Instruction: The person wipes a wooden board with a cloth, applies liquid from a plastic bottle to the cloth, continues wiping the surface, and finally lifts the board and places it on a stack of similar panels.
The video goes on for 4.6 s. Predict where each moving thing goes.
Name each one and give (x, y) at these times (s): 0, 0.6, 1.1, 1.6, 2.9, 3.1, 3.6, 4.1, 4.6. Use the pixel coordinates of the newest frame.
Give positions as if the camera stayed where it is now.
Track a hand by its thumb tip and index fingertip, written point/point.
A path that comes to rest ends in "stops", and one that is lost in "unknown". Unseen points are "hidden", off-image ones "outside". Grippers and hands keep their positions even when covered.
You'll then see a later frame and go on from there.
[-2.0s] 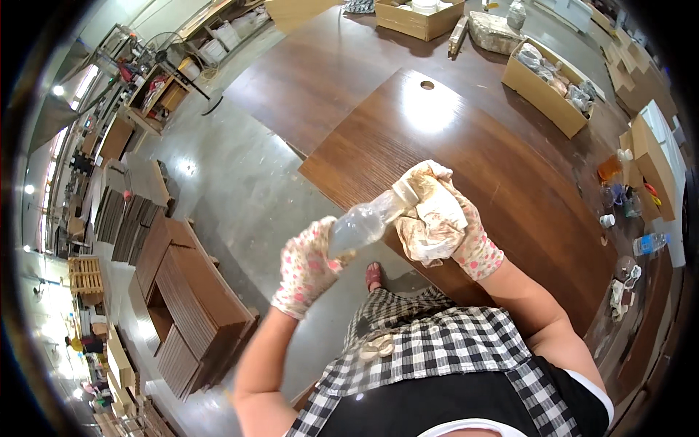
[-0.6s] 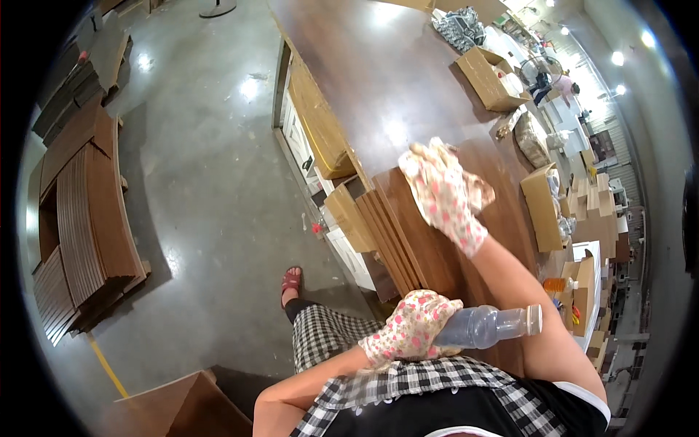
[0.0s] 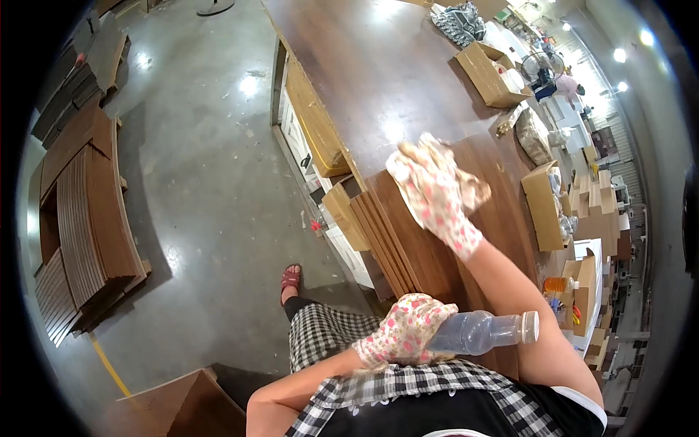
clear plastic bottle with white cap: (477, 332) (478, 337) (476, 337) (482, 332) (469, 316) (463, 316) (460, 263) (440, 277) (405, 246)
stained white cloth: (438, 179) (460, 166) (425, 208) (439, 221) (425, 175) (468, 168) (463, 168) (468, 192) (482, 172)
left hand: (444, 348)/(455, 309) (438, 347)/(456, 311) (434, 351)/(454, 311) (450, 353)/(461, 309) (433, 340)/(447, 291) (430, 342)/(446, 292) (441, 308)/(452, 251) (427, 313)/(434, 254) (402, 293)/(406, 243)
right hand: (405, 177)/(396, 165) (428, 153)/(425, 145) (393, 211)/(386, 205) (403, 217)/(400, 214) (399, 186)/(399, 177) (444, 158)/(440, 151) (440, 157)/(436, 153) (445, 171)/(441, 167) (461, 155)/(458, 146)

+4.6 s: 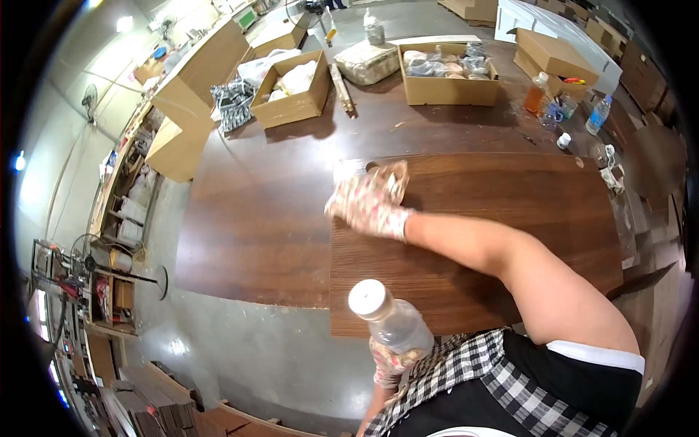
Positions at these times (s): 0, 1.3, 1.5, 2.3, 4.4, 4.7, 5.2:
clear plastic bottle with white cap: (394, 323) (490, 307) (494, 296) (461, 302) (380, 305) (402, 296) (427, 278)
stained white cloth: (372, 189) (537, 262) (534, 266) (540, 232) (550, 167) (481, 187) (548, 216)
left hand: (422, 351)/(397, 314) (491, 340)/(470, 312) (483, 335)/(475, 301) (471, 331)/(434, 309) (412, 316)/(381, 300) (440, 311)/(397, 292) (465, 296)/(424, 278)
right hand: (349, 211)/(339, 209) (535, 242)/(522, 247) (534, 238)/(518, 251) (545, 192)/(527, 201) (528, 163)/(529, 165) (454, 214)/(448, 207) (531, 235)/(518, 223)

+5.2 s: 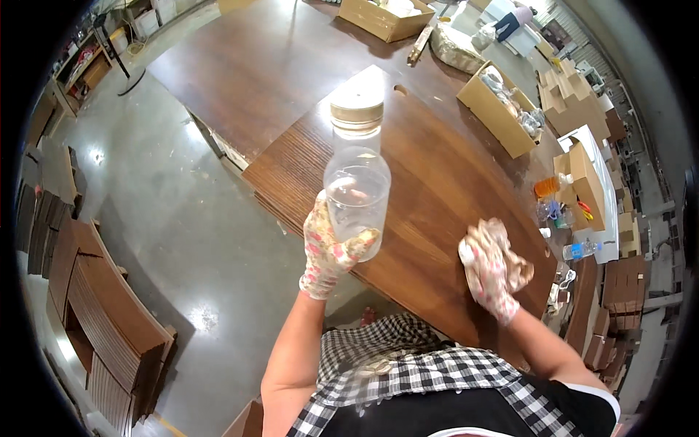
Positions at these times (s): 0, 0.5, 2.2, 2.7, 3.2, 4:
clear plastic bottle with white cap: (356, 184) (296, 192) (405, 254) (422, 254) (441, 251) (406, 244)
stained white cloth: (496, 256) (449, 273) (489, 286) (485, 309) (541, 350) (512, 333)
left hand: (379, 233)/(351, 187) (314, 241)/(308, 186) (419, 304)/(397, 243) (427, 299)/(415, 245) (443, 296)/(430, 241) (421, 287)/(397, 239)
right hand: (467, 259)/(465, 238) (411, 306)/(402, 283) (500, 291)/(503, 279) (504, 323)/(498, 281) (542, 341)/(554, 333) (483, 355)/(481, 346)

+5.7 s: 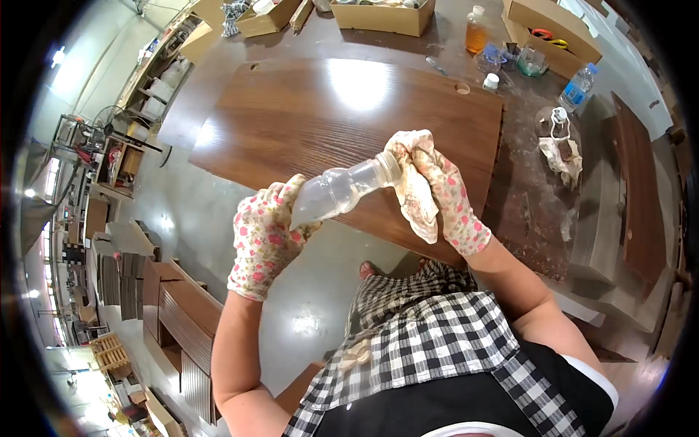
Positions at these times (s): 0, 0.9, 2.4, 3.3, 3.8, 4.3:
clear plastic bottle with white cap: (340, 190) (302, 213) (257, 258) (235, 170) (247, 173) (254, 188)
stained white cloth: (414, 180) (421, 168) (372, 214) (467, 148) (303, 69) (405, 77)
left hand: (312, 225)/(300, 179) (323, 242)/(294, 220) (290, 273)/(260, 252) (263, 178)/(237, 164) (273, 176)/(254, 162) (282, 187)/(257, 174)
right hand: (419, 150)/(401, 158) (419, 145)/(407, 140) (402, 260)/(386, 261) (426, 172)/(420, 160) (326, 60)/(309, 61) (379, 80)/(375, 73)

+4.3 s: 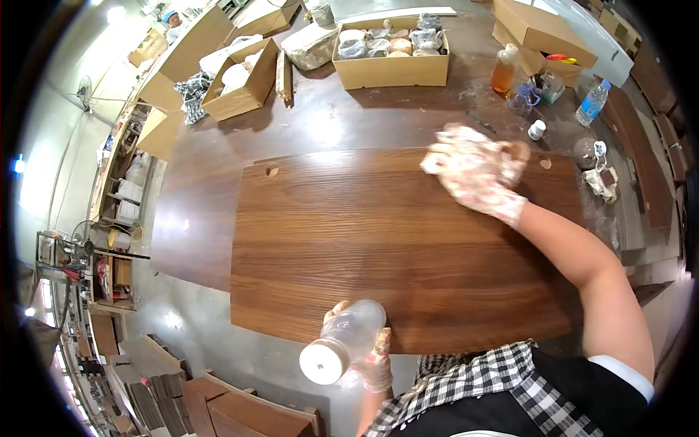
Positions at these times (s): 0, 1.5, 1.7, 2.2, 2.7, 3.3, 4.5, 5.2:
clear plastic bottle with white cap: (346, 339) (316, 320) (320, 317) (343, 318) (308, 322) (286, 311) (297, 306) (308, 288)
stained white cloth: (475, 158) (387, 193) (471, 240) (321, 163) (537, 167) (543, 239) (566, 201) (546, 221)
left hand: (383, 328)/(336, 319) (361, 317)/(315, 304) (364, 315)/(319, 305) (386, 317)/(331, 308) (352, 319)/(305, 307) (322, 306)/(285, 295) (336, 303)/(297, 292) (357, 287)/(313, 275)
right hand: (446, 167)/(435, 156) (369, 222)/(362, 210) (448, 272)/(436, 264) (299, 197)/(294, 195) (509, 183)/(506, 167) (526, 255)/(518, 240) (561, 213)/(560, 196) (512, 236)/(511, 218)

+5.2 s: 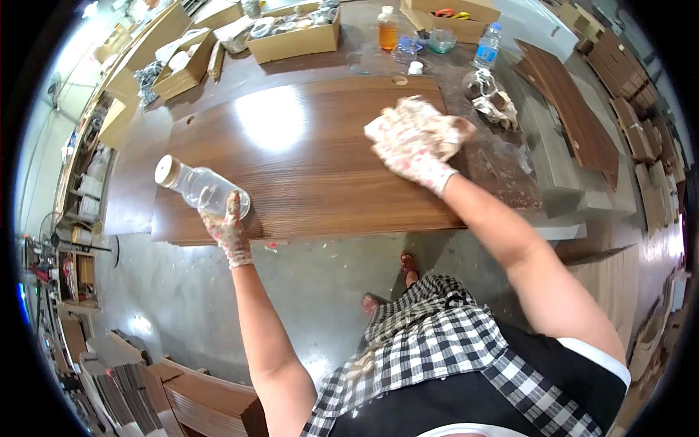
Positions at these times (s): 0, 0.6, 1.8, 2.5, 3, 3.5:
clear plastic bottle with white cap: (203, 188) (213, 180) (212, 197) (238, 59) (293, 62) (288, 63)
stained white cloth: (419, 131) (429, 148) (351, 166) (445, 112) (454, 118) (278, 116)
left hand: (241, 190)/(211, 184) (243, 186)/(217, 180) (225, 199)/(195, 185) (236, 53)/(227, 42) (291, 59)/(283, 44) (185, 147)/(178, 137)
right hand: (382, 145)/(382, 132) (393, 162)/(389, 152) (325, 207)/(310, 182) (413, 123)/(413, 102) (424, 119)/(424, 103) (261, 125)/(263, 116)

